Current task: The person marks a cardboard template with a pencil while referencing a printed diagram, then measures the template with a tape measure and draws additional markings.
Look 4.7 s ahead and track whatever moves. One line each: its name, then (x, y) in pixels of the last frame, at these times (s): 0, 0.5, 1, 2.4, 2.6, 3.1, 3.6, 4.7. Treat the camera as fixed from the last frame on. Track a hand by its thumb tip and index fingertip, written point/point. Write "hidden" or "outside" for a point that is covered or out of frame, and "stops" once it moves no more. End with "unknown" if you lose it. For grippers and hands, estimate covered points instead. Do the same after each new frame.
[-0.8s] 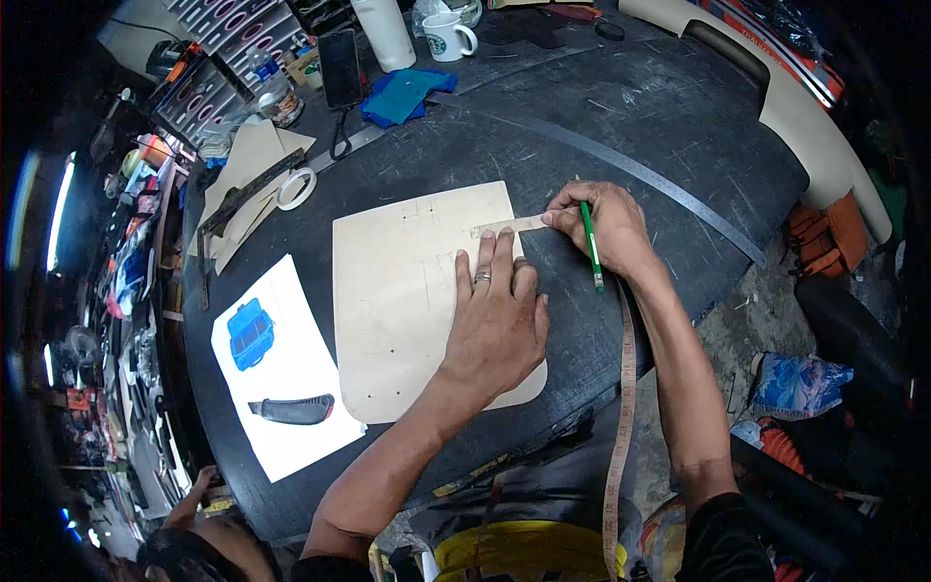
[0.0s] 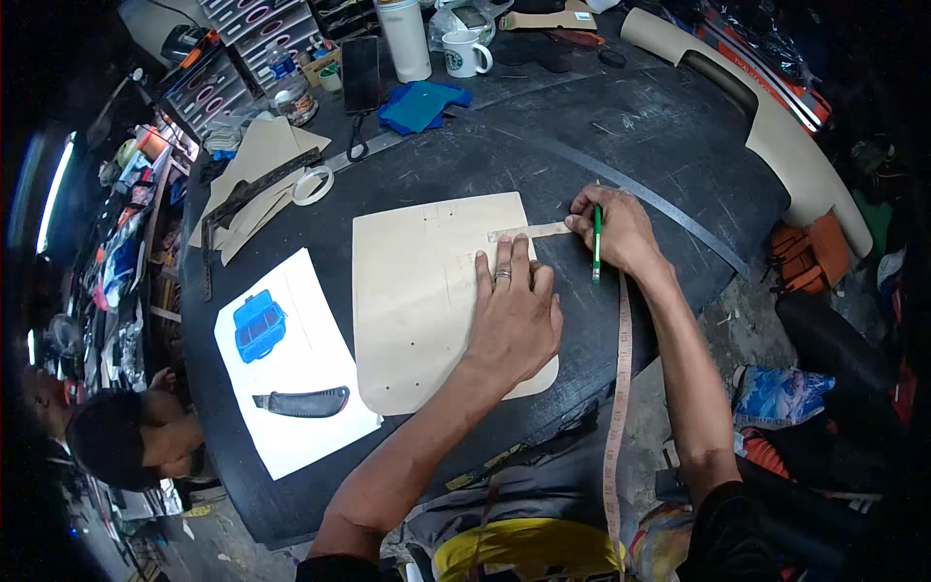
green pencil: (596, 240) (606, 237) (606, 238) (502, 172) (501, 170) (574, 239) (597, 284) (629, 349)
beige flexible tape measure: (624, 346) (612, 347) (611, 346) (610, 355) (610, 357) (612, 340) (631, 370) (623, 423)
right hand: (576, 221)/(582, 214) (579, 225)/(579, 218) (577, 223)/(581, 221) (476, 222)/(493, 221) (478, 222)/(493, 221) (547, 211)/(554, 204) (577, 265)/(584, 259) (587, 333)/(598, 326)

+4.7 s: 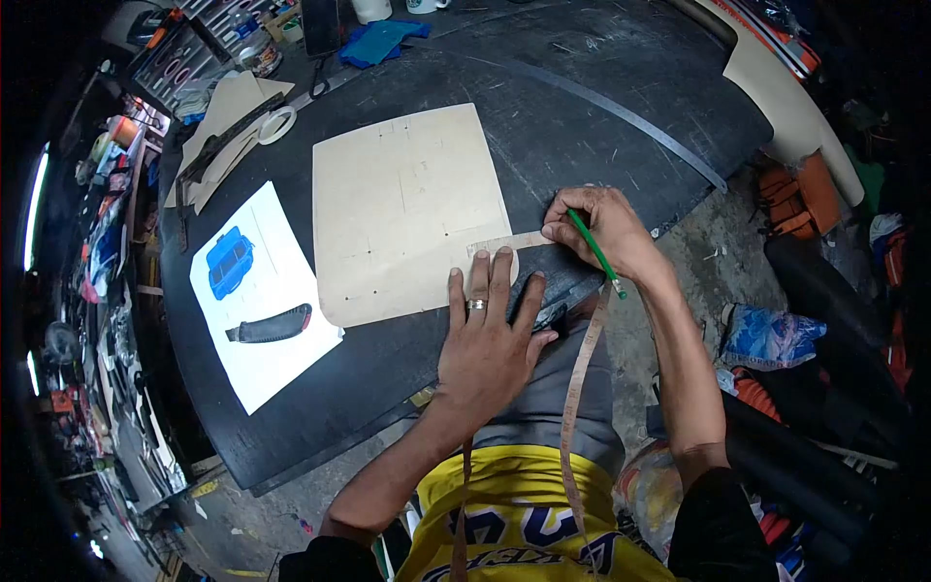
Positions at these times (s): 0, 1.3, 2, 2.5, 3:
green pencil: (594, 249) (596, 238) (487, 173) (470, 168) (679, 175)
beige flexible tape measure: (594, 329) (600, 333) (587, 345) (591, 339) (571, 356)
right hand: (547, 232)/(558, 225) (543, 217)/(550, 213) (449, 232)/(469, 237) (445, 226)/(462, 226) (679, 154)/(697, 140)

